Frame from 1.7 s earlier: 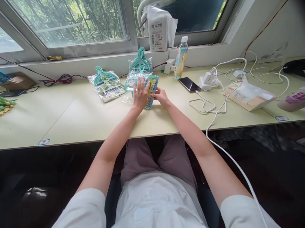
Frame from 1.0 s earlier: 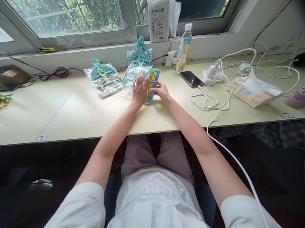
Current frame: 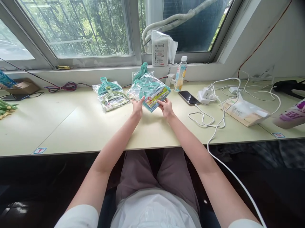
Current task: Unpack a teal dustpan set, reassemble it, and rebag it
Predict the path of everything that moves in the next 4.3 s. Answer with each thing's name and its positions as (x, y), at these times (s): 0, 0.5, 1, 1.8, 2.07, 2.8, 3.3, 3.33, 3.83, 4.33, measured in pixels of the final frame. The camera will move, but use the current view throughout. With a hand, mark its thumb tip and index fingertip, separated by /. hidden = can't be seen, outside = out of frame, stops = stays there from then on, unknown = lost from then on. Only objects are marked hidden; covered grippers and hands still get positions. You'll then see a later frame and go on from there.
bagged teal dustpan and brush set: (151, 92) (152, 90) (154, 89) (154, 92) (154, 94) (149, 102) (153, 101) (154, 100) (153, 94) (156, 99)
right hand: (157, 100)/(160, 97) (157, 99)/(160, 95) (157, 98)/(160, 95) (159, 100)/(161, 97) (158, 101)/(159, 100) (161, 99)/(159, 99) (162, 103)/(163, 98) (163, 102)/(164, 98) (163, 99)/(166, 97) (165, 103)/(168, 99)

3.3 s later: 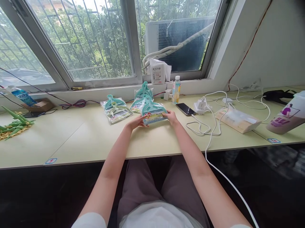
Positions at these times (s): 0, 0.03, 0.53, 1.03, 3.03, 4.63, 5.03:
bagged teal dustpan and brush set: (153, 113) (154, 112) (153, 107) (155, 111) (117, 103) (113, 105) (114, 109)
teal dustpan: (140, 104) (140, 104) (140, 104) (140, 104) (145, 105) (151, 110) (152, 109)
small teal hand brush: (139, 106) (139, 106) (139, 106) (139, 106) (145, 105) (152, 110) (153, 108)
colorful paper label: hidden hidden hidden hidden (146, 110) (150, 116) (152, 111)
clear plastic bag: (139, 103) (139, 103) (139, 103) (139, 103) (146, 104) (151, 110) (152, 108)
left hand: (149, 117)/(149, 115) (149, 117)/(150, 115) (144, 113)/(143, 108) (135, 121)/(132, 115) (116, 110)/(108, 106) (119, 111)/(120, 107) (141, 107)/(142, 110)
right hand: (162, 114)/(163, 110) (162, 114)/(163, 110) (162, 111)/(165, 109) (165, 114)/(167, 111) (149, 113)/(149, 110) (157, 117)/(154, 116) (161, 110)/(157, 110)

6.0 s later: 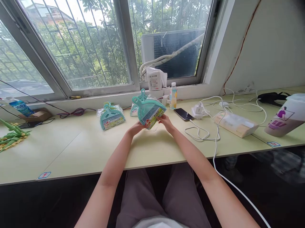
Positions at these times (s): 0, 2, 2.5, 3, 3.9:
teal dustpan: (150, 110) (154, 115) (144, 119) (152, 124) (145, 128)
small teal hand brush: (151, 111) (154, 115) (145, 120) (152, 126) (170, 128)
colorful paper label: (154, 118) (158, 119) (158, 120) (176, 114) (177, 113)
clear plastic bag: (148, 108) (115, 123) (112, 123) stops
left hand: (148, 126)/(151, 119) (134, 114)/(132, 111) (135, 115)/(138, 116) unknown
right hand: (156, 116)/(156, 115) (160, 117)/(162, 116) (160, 115)/(162, 121) (160, 113)/(160, 118) (171, 118)/(171, 116)

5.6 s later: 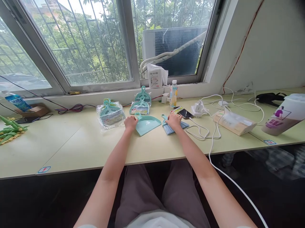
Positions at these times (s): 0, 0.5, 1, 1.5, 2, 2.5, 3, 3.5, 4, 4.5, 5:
teal dustpan: (147, 125) (155, 124) (163, 129) (164, 130) (164, 130) (165, 129) (158, 120) (142, 114) (141, 114) (142, 114) (144, 115)
small teal hand brush: (169, 125) (171, 123) (165, 128) (165, 129) (165, 129) (165, 128) (159, 122) (144, 115) (143, 115) (143, 115) (145, 116)
colorful paper label: (178, 110) (178, 110) (178, 110) (178, 110) (178, 110) (178, 110) (177, 110) (159, 124) (145, 127) (165, 117) (162, 126)
left hand: (137, 119)/(136, 121) (145, 121)/(144, 123) (147, 123)/(151, 115) (149, 124)/(151, 117) (147, 124)/(152, 123) (148, 123)/(152, 123) (155, 121)/(154, 120) (138, 114)/(138, 115) stops
right hand: (167, 120)/(169, 120) (166, 118)/(166, 116) (159, 123)/(158, 120) (158, 125)/(157, 118) (157, 125)/(158, 118) (158, 125)/(159, 120) (166, 113)/(165, 110) (161, 118)/(160, 117) (151, 130)/(148, 127) (164, 121)/(164, 116) (158, 119)/(161, 117)

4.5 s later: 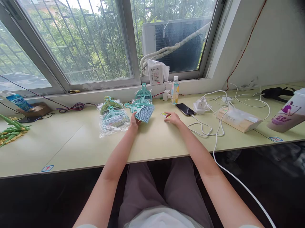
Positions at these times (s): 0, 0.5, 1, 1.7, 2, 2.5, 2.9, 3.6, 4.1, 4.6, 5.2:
teal dustpan: (143, 112) (145, 113) (149, 114) (151, 113) (152, 111) (152, 110) (152, 111) (160, 109) (159, 109) (152, 115) (154, 110)
small teal hand brush: (144, 113) (146, 113) (149, 115) (151, 113) (152, 111) (153, 110) (152, 111) (161, 109) (159, 109) (152, 115) (154, 110)
colorful paper label: (166, 115) (163, 124) (173, 107) (155, 117) (156, 114) (156, 113) (157, 113) (164, 111) (163, 111) (157, 115) (158, 111)
clear plastic bag: (114, 122) (114, 122) (114, 122) (114, 122) (114, 122) (114, 122) (114, 122) (139, 105) (138, 109) (133, 105) (139, 98)
left hand: (136, 112)/(138, 112) (138, 112)/(139, 113) (142, 112)/(143, 112) (151, 118)/(149, 112) (151, 118)/(148, 109) (151, 116)/(150, 109) (150, 115)/(151, 112) (137, 116)/(144, 116) (137, 118)/(141, 117) (129, 115)/(134, 108) (143, 114)/(145, 108)
right hand: (165, 119)/(165, 114) (159, 117)/(162, 114) (173, 105)/(173, 104) (156, 112)/(161, 106) (160, 111)/(159, 110) (156, 115)/(158, 109) (156, 115)/(158, 112) (162, 113)/(166, 111) (161, 113)/(164, 110) (157, 117)/(158, 113) (158, 114)/(160, 110)

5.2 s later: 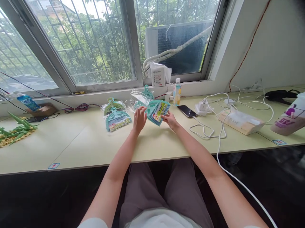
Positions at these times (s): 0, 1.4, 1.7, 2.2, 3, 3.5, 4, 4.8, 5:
teal dustpan: (156, 111) (155, 109) (155, 108) (156, 107) (161, 104) (158, 106) (153, 114) (153, 110) (154, 108)
small teal hand brush: (156, 111) (156, 109) (156, 108) (156, 107) (161, 105) (158, 107) (154, 113) (155, 109) (156, 107)
colorful paper label: (161, 112) (160, 111) (161, 110) (160, 110) (166, 108) (162, 109) (156, 114) (158, 111) (159, 109)
clear plastic bag: (142, 100) (144, 102) (148, 102) (150, 102) (158, 102) (155, 104) (150, 111) (150, 106) (151, 104)
left hand: (145, 115)/(147, 109) (137, 108)/(125, 105) (144, 107)/(144, 105) (149, 110)/(148, 110) (160, 115)/(158, 109) (148, 109)/(143, 104) (154, 116)/(156, 114) (155, 117)/(157, 110) (154, 117)/(157, 110)
right hand: (160, 115)/(162, 111) (159, 114)/(161, 112) (159, 114)/(161, 111) (158, 113)/(160, 111) (162, 111)/(165, 109) (158, 113)/(162, 111) (154, 119)/(156, 115) (155, 117)/(158, 113) (157, 115)/(159, 113)

